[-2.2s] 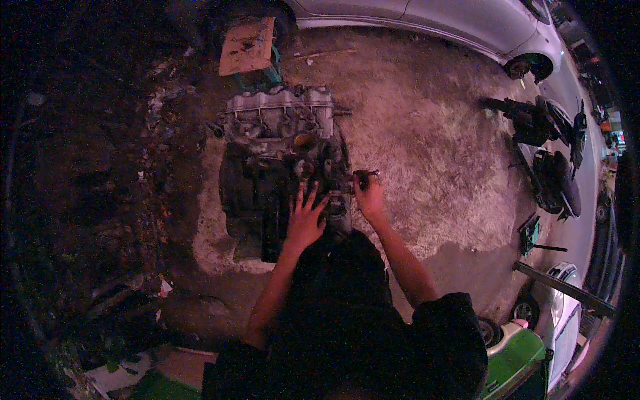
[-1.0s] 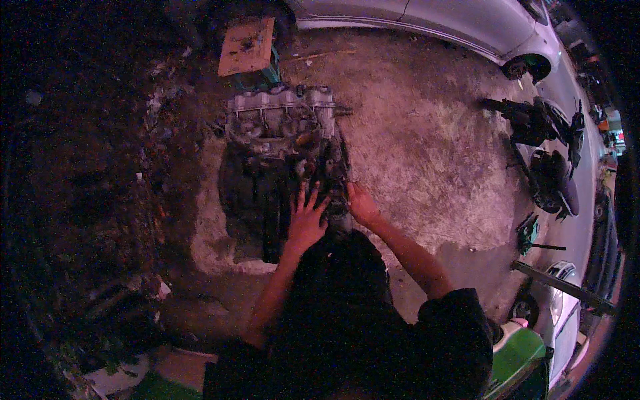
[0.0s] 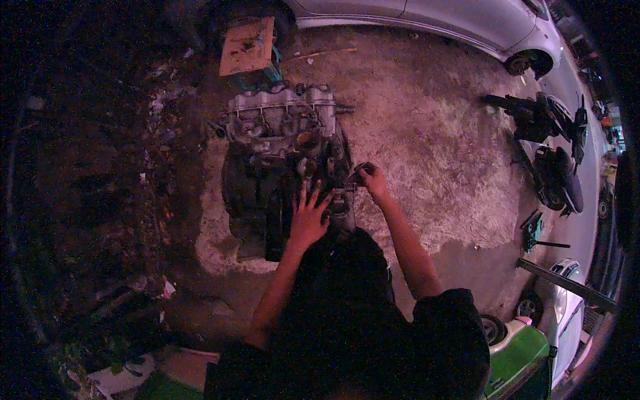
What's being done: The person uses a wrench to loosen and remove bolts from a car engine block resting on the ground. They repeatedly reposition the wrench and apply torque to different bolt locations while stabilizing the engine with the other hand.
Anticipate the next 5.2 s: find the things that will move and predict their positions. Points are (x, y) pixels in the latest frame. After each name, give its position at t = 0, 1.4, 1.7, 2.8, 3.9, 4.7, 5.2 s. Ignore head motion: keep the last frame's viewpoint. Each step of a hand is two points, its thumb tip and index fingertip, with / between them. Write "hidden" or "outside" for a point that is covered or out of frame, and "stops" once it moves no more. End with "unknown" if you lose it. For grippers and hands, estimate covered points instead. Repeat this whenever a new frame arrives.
metal wrench: (361, 170) (353, 188) (350, 186) (370, 164) (357, 192) (353, 186) (350, 177)
right hand: (359, 168)/(358, 167) (350, 193)/(350, 181) (352, 197)/(352, 185) (365, 162)/(361, 163) (350, 193)/(353, 183) (350, 194)/(353, 178) (347, 166)/(351, 167)

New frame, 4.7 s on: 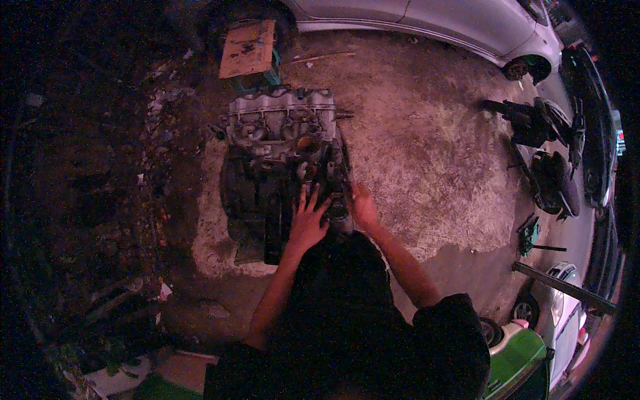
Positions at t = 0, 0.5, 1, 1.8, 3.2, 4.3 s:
metal wrench: (351, 190) (348, 181) (366, 167) (354, 197) (356, 174) (351, 193)
right hand: (348, 197)/(351, 181) (345, 170)/(350, 171) (363, 164)/(363, 167) (350, 198)/(352, 187) (350, 162)/(350, 166) (347, 199)/(352, 186)

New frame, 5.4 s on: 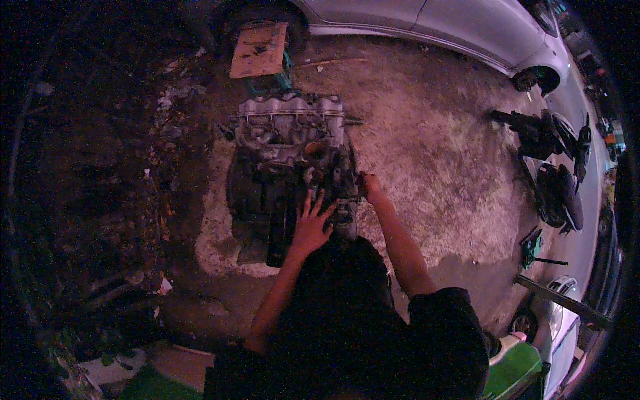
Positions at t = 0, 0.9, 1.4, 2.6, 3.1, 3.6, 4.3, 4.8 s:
metal wrench: (362, 182) (359, 203) (355, 196) (355, 185) (359, 185) (372, 192) (358, 202) (355, 202)
right hand: (357, 173)/(355, 175) (355, 203)/(357, 192) (351, 203)/(353, 188) (351, 192)/(353, 178) (357, 174)/(354, 178) (365, 193)/(364, 188) (353, 202)/(355, 191) (350, 208)/(354, 191)

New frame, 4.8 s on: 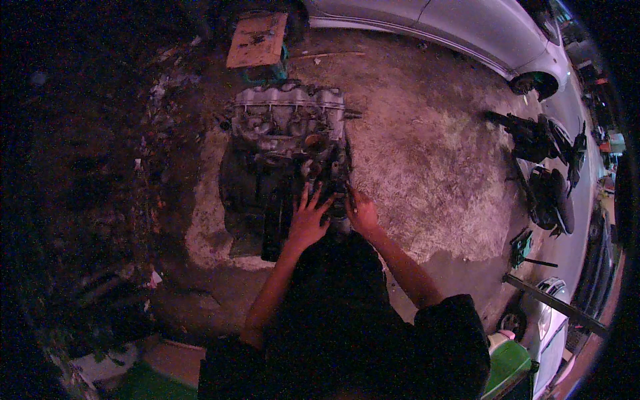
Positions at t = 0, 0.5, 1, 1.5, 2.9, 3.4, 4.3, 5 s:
right hand: (346, 201)/(350, 185) (345, 197)/(350, 186) (347, 193)/(351, 182) (349, 190)/(352, 178) (347, 196)/(351, 183) (349, 174)/(350, 175) (352, 192)/(354, 183) (351, 199)/(350, 184)

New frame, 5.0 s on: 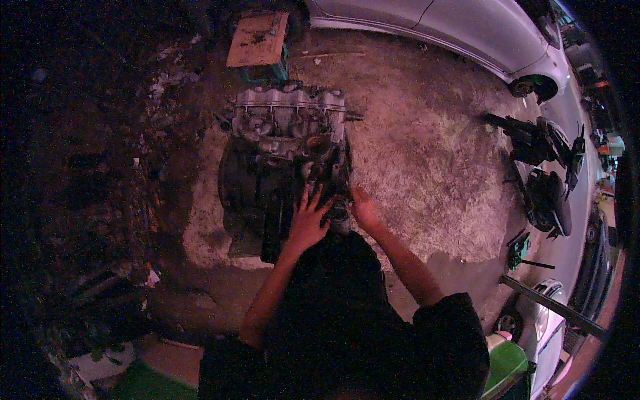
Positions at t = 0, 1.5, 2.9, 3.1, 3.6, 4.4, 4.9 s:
metal wrench: (351, 193) (355, 194) (360, 173) (365, 176) (354, 192) (358, 166) (366, 170)
right hand: (350, 201)/(350, 186) (350, 193)/(352, 185) (360, 166)/(353, 169) (358, 178)/(360, 175) (350, 194)/(351, 185) (349, 175)/(351, 175) (361, 169)/(356, 171)

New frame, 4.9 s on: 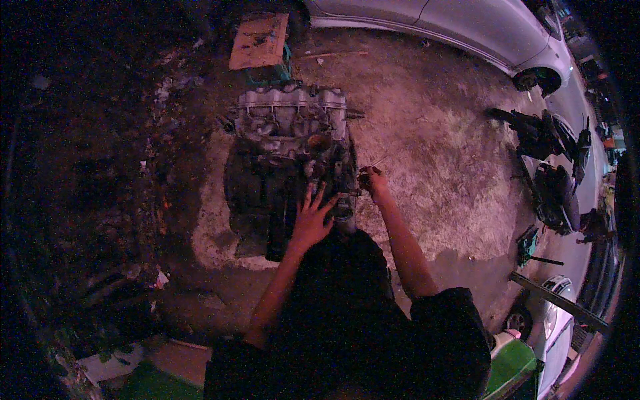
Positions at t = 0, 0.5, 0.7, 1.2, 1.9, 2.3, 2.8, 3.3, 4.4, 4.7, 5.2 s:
metal wrench: (371, 168) (366, 189) (359, 192) (356, 180) (367, 170) (366, 188) (357, 196) (354, 194) (370, 171) (372, 182) (360, 194)
right hand: (365, 167)/(360, 170) (358, 191)/(358, 185) (353, 194)/(355, 185) (353, 192)/(356, 173) (366, 167)/(361, 171) (359, 190)/(359, 183) (351, 196)/(354, 185) (351, 201)/(353, 181) (367, 165)/(360, 166) (364, 183)/(364, 179) (354, 193)/(356, 185)

